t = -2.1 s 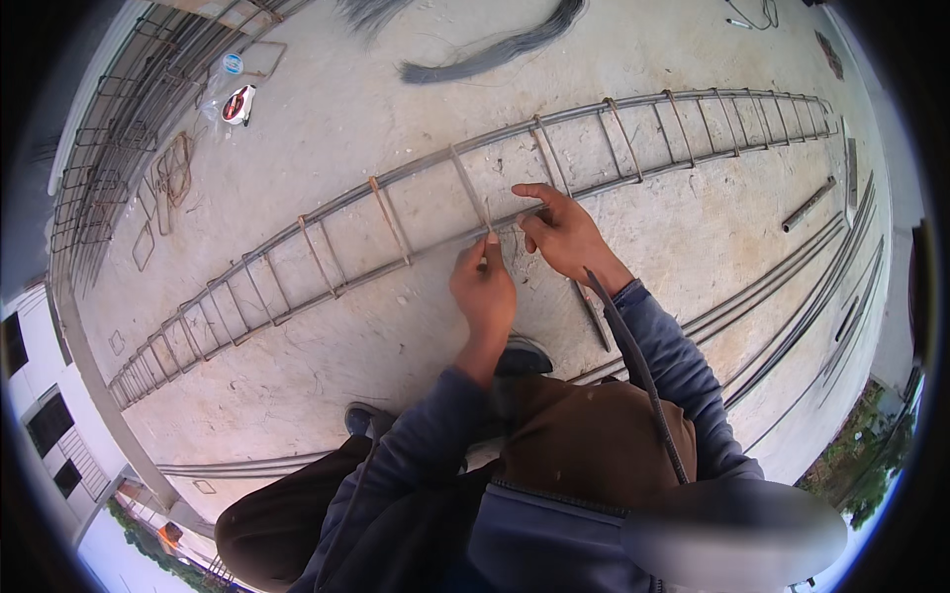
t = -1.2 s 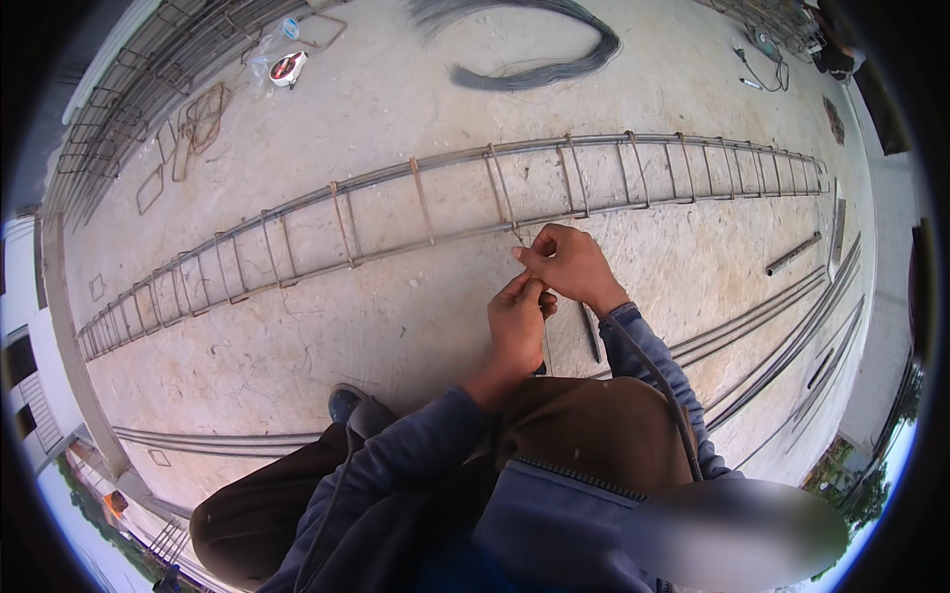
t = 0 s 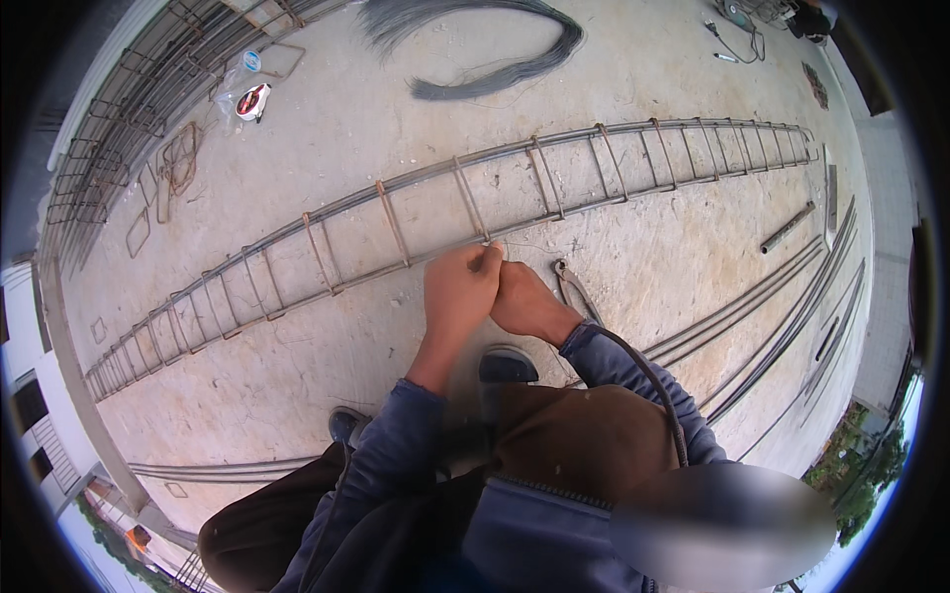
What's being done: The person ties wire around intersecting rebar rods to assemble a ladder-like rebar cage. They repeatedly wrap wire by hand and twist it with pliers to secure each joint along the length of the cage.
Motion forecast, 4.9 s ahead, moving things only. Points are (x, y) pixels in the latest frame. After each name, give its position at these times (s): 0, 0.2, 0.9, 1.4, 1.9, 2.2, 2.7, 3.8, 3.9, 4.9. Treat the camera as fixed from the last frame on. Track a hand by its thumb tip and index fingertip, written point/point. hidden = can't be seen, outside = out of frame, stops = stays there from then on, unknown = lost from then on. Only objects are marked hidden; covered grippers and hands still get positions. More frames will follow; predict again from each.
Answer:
long-handled tying pliers: (576, 295) (576, 296) (575, 300) (527, 293) (530, 285) (510, 288) (523, 305) (523, 275) (520, 276) (531, 305)
left hand: (496, 247)/(488, 261) (469, 254)/(478, 263) (489, 252)/(496, 259) (485, 266)/(494, 277) (489, 274)/(496, 281) (492, 280)/(499, 284) (517, 253)/(539, 265) (516, 239)/(529, 261) (516, 240)/(527, 261) (503, 262)/(526, 258)
right hand: (479, 282)/(479, 282) (518, 239)/(519, 250) (579, 325)/(586, 311) (526, 307)/(526, 304) (529, 300)/(541, 306) (507, 305)/(514, 310) (552, 287)/(524, 321) (536, 317)/(549, 302) (534, 317)/(547, 304) (535, 327)/(531, 340)

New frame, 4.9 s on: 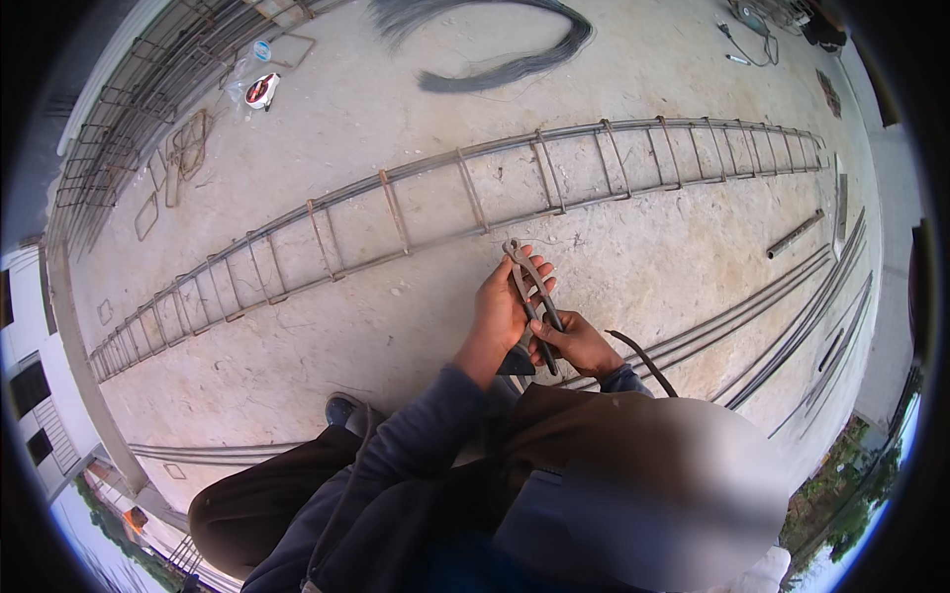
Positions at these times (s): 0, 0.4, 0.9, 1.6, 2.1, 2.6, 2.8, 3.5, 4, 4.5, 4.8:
long-handled tying pliers: (534, 299) (555, 273) (610, 253) (629, 233) stops
thin piece of tie wire: (505, 259) (524, 259) (512, 231) (518, 230) (473, 205) (455, 157) (462, 157) (458, 161) (462, 161) (467, 165) (450, 160)
left hand: (509, 255)/(532, 253) (521, 263)/(527, 263) (518, 240)/(519, 247) (510, 237)/(519, 241) (458, 223)/(462, 226) (455, 164)/(455, 167) (459, 169)/(461, 173) (460, 173)/(460, 171) (456, 172)/(461, 173) (453, 166)/(443, 169) (445, 159)/(434, 152)
right hand: (537, 322)/(533, 335) (557, 300)/(539, 303) (598, 259)/(618, 247) (527, 199)/(530, 210) (488, 188)/(485, 180) (455, 142)/(450, 138) (458, 134)/(460, 133) (472, 152)/(473, 146) (477, 161)/(473, 162) (484, 166)/(489, 169) (466, 162)/(471, 166)

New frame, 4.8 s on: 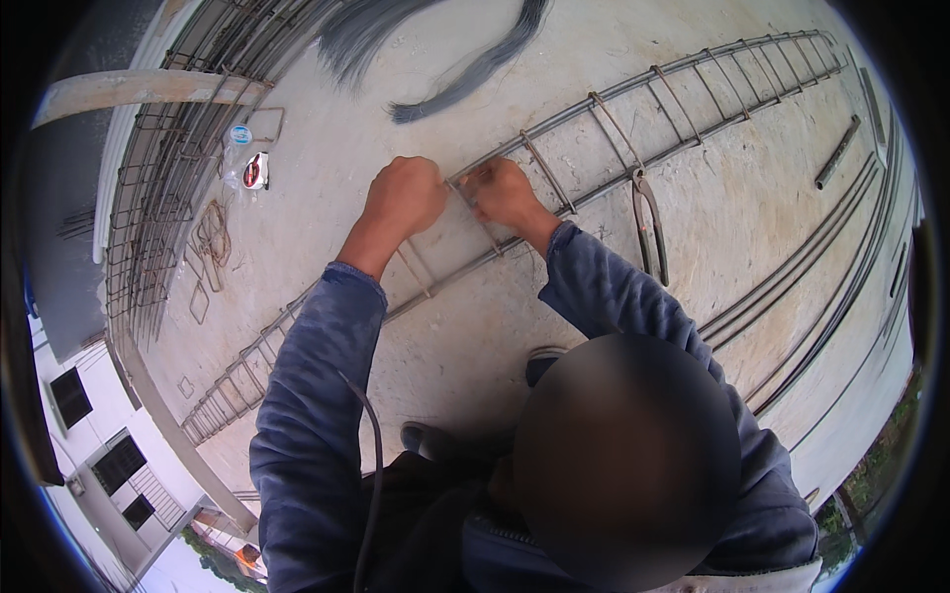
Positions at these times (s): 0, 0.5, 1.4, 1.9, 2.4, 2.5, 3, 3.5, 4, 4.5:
long-handled tying pliers: (650, 225) (650, 225) (650, 225) (650, 225) (655, 233) (660, 227) (555, 134) (491, 101) (461, 120) (448, 114)
thin piece of tie wire: (451, 184) (452, 169) (453, 171) (474, 176) (448, 170) (444, 173) (424, 161) (418, 163) (418, 168) hidden
left hand: (444, 187)/(432, 182) (438, 181)/(444, 168) (443, 158)/(443, 155) (453, 170)/(451, 162) (413, 166)/(420, 166) (408, 165)/(415, 165) (400, 130)/(401, 138) (385, 130)/(389, 136) (402, 110)/(405, 110) (426, 165)/(412, 108)
right hand: (469, 180)/(476, 182) (457, 183)/(467, 162) (445, 191)/(461, 185) (455, 188)/(468, 177) (646, 271)/(665, 258) (652, 265)/(670, 257) (595, 146)/(611, 146) (487, 82)/(490, 70) (456, 89)/(455, 80) (442, 78)/(435, 74)

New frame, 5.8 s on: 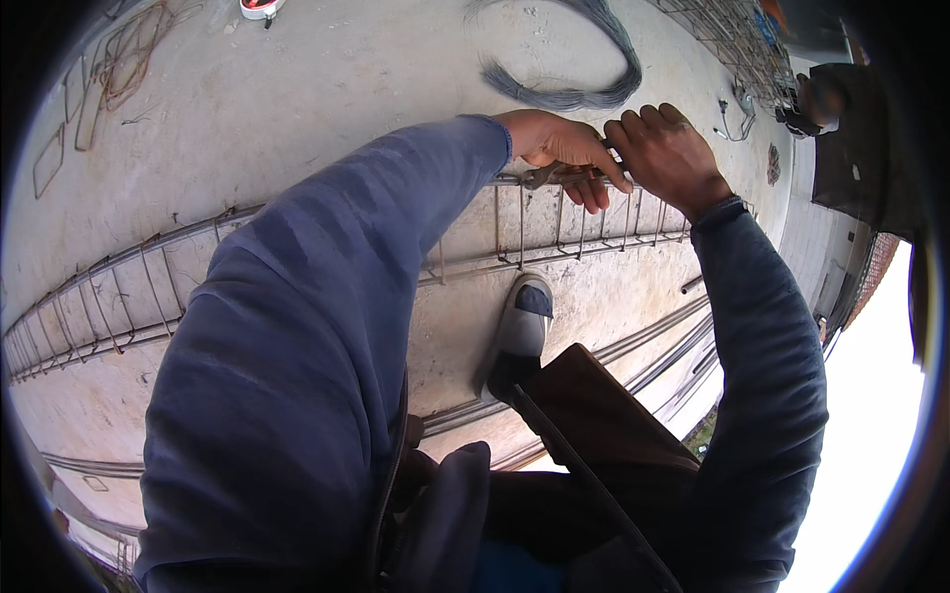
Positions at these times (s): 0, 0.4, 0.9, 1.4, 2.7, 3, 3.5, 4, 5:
long-handled tying pliers: (579, 175) (617, 169) (580, 157) (610, 171) (589, 167) (584, 183) (598, 193) (559, 210) (575, 250)
thin piece of tie wire: hidden hidden hidden hidden (538, 166) (537, 171) (546, 148) (504, 38) (438, 260)
left hand: (626, 189)/(609, 187) (615, 196)/(603, 171) (622, 188)/(604, 176) (625, 202)/(606, 167) (583, 162)/(575, 148) (576, 166)/(570, 159) (567, 141)/(560, 141) (508, 26)/(495, 27) (410, 338)/(429, 324)
right hand: (622, 150)/(613, 127) (642, 179)/(639, 166) (619, 137)/(617, 125) (637, 173)/(641, 158) (634, 163)/(631, 143) (645, 205)/(634, 172) (619, 219)/(629, 221) (561, 246)/(561, 268) (456, 249)/(454, 232)

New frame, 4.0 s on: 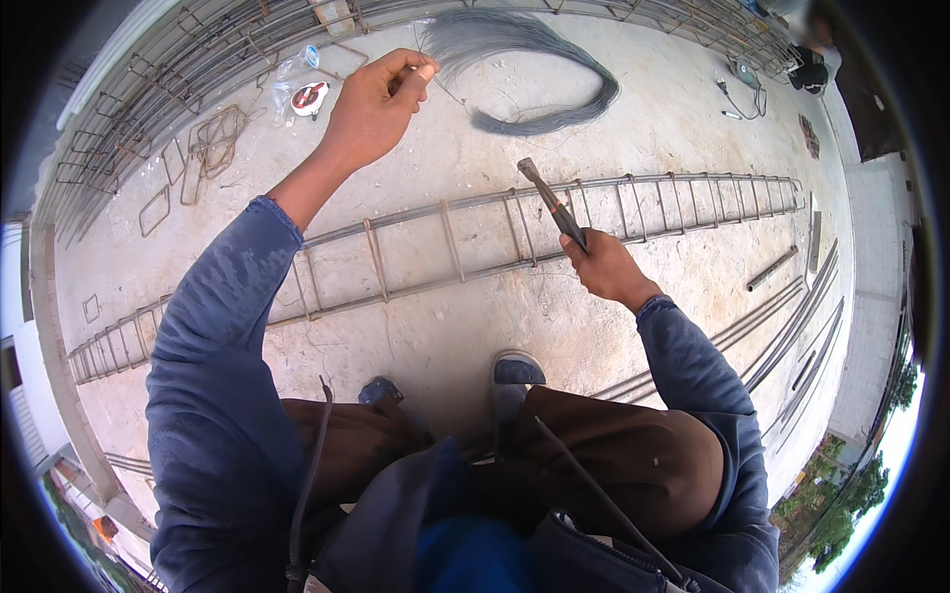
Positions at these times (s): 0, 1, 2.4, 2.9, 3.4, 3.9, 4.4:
long-handled tying pliers: (557, 208) (584, 240) stops
thin piece of tie wire: (441, 85) (465, 264) (432, 210) (432, 200) (440, 208) (442, 214) (433, 203)
left hand: (431, 76)/(434, 80) (431, 317)/(447, 305) (432, 230)/(424, 227) (435, 221)/(434, 218) (436, 217)/(438, 218) (430, 217)/(417, 222) (423, 188)/(419, 182)
right hand: (568, 239)/(581, 265) (465, 246)/(467, 237) (431, 195)/(424, 194) (440, 179)/(444, 177) (457, 195)/(459, 195) (458, 222)/(456, 219) (442, 211)/(450, 215)

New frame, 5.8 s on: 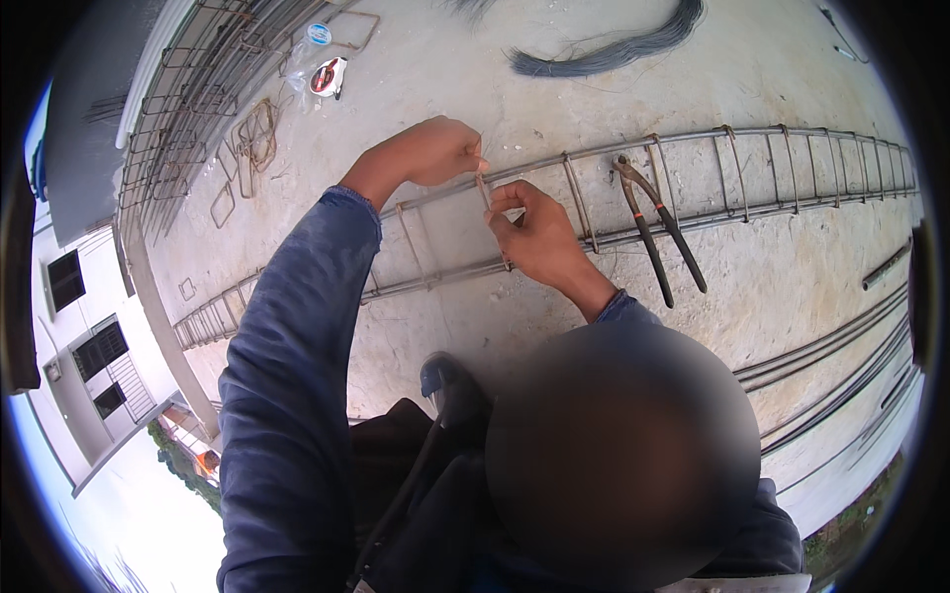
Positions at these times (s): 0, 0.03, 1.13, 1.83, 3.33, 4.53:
long-handled tying pliers: (655, 224) (655, 224) (655, 224) (655, 224) (515, 109) (484, 113)
thin piece of tie wire: (484, 178) (482, 181) (469, 150) (476, 169) (487, 160) (491, 174)
left hand: (481, 167)/(466, 164) (481, 167)/(465, 163) (461, 182)/(464, 172) (464, 156)/(463, 151) (506, 152)/(521, 130) (525, 86)/(523, 93)
right hand: (499, 203)/(504, 181) (499, 201)/(503, 176) (468, 153)/(468, 135) (643, 198)/(673, 178) (543, 70)/(542, 70) (493, 44)/(478, 43)

